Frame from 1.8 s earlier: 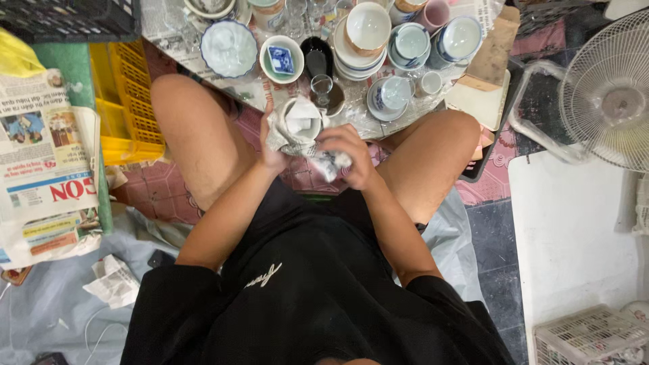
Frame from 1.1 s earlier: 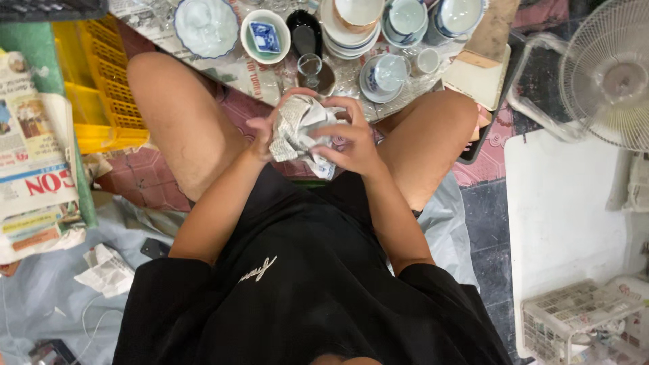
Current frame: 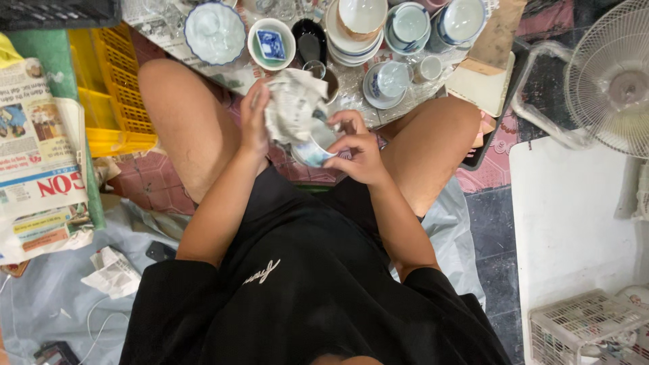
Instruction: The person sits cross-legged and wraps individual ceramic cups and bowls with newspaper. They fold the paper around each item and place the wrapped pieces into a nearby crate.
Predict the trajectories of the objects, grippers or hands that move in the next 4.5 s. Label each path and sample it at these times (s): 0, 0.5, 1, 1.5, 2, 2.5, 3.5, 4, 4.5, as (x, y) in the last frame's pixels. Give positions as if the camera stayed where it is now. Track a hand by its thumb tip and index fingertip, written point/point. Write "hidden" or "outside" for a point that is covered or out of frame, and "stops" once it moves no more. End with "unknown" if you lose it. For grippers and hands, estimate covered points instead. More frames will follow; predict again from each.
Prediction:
crumpled newspaper sheet: (294, 104) (330, 129) (353, 122) (348, 118) (346, 113) (336, 76) (336, 124) (309, 114) (323, 146)
small pale blue patterned teacup: (316, 145) (425, 53) outside outside outside outside hidden hidden hidden
left hand: (266, 88)/(277, 81) (308, 81)/(320, 77) (342, 71)/(358, 73) (335, 60)/(356, 73) (330, 51)/(356, 64) (297, 50)/(317, 25) (320, 174)/(295, 95) (263, 105)/(254, 81) (305, 139)/(281, 83)
right hand: (324, 169)/(330, 155) (424, 86)/(442, 75) outside outside outside (355, 95)/(374, 25) (365, 111)/(385, 85) (342, 118)/(352, 101) (360, 109)/(358, 104)

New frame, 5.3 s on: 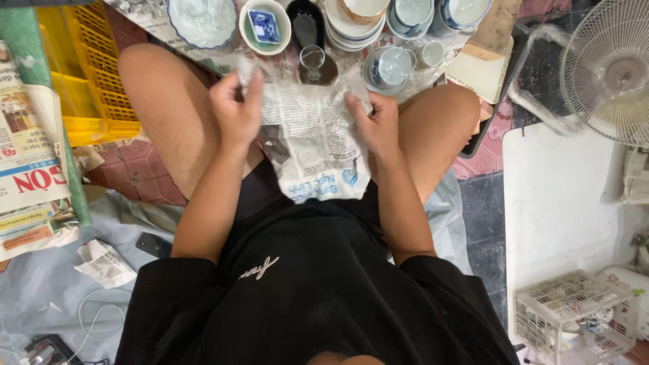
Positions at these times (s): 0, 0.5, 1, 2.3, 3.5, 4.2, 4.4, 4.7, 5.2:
crumpled newspaper sheet: (312, 134) (327, 122) (315, 120) (322, 127) (321, 133) (326, 134) (325, 136) (320, 128) (322, 131)
left hand: (259, 73)/(263, 77) (292, 102)/(293, 96) (275, 90)/(276, 78) (290, 101)/(278, 83) (309, 122)/(300, 113) (314, 139)/(310, 128) (319, 137)/(317, 127) (310, 123)/(310, 115) (312, 136)/(314, 121)
right hand: (349, 97)/(350, 106) (370, 83)/(366, 91) (361, 101)/(361, 78) (350, 104)/(364, 80) (347, 101)/(348, 95) (350, 100)/(353, 93) (345, 105)/(347, 98) (346, 115)/(351, 90) (343, 114)/(346, 91)

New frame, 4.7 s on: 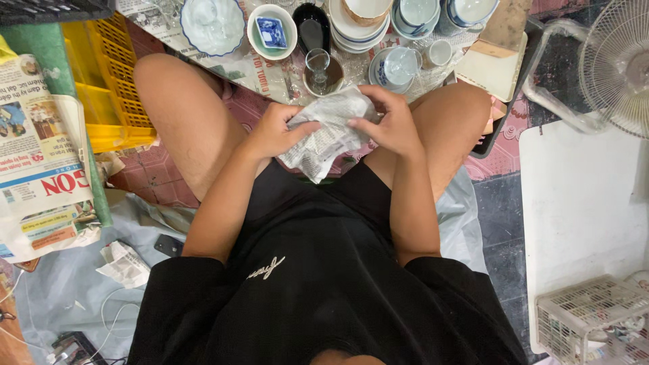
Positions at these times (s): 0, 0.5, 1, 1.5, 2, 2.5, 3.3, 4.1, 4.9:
crumpled newspaper sheet: (327, 132) (329, 135) (321, 107) (316, 111) (321, 120) (323, 116) (319, 114) (319, 104) (323, 113)
left hand: (317, 127)/(317, 119) (319, 140)/(321, 125) (304, 104)/(302, 101) (293, 97)/(295, 87) (294, 105)/(296, 94) (275, 111)/(289, 113) (307, 112)/(304, 103) (306, 108)/(298, 107) (291, 108)/(303, 101)
right hand: (352, 118)/(356, 94) (349, 118)/(351, 95) (333, 132)/(355, 68) (348, 105)/(345, 91) (347, 109)/(348, 85) (376, 94)/(363, 66) (332, 116)/(330, 96) (329, 112)/(334, 89) (347, 116)/(338, 95)

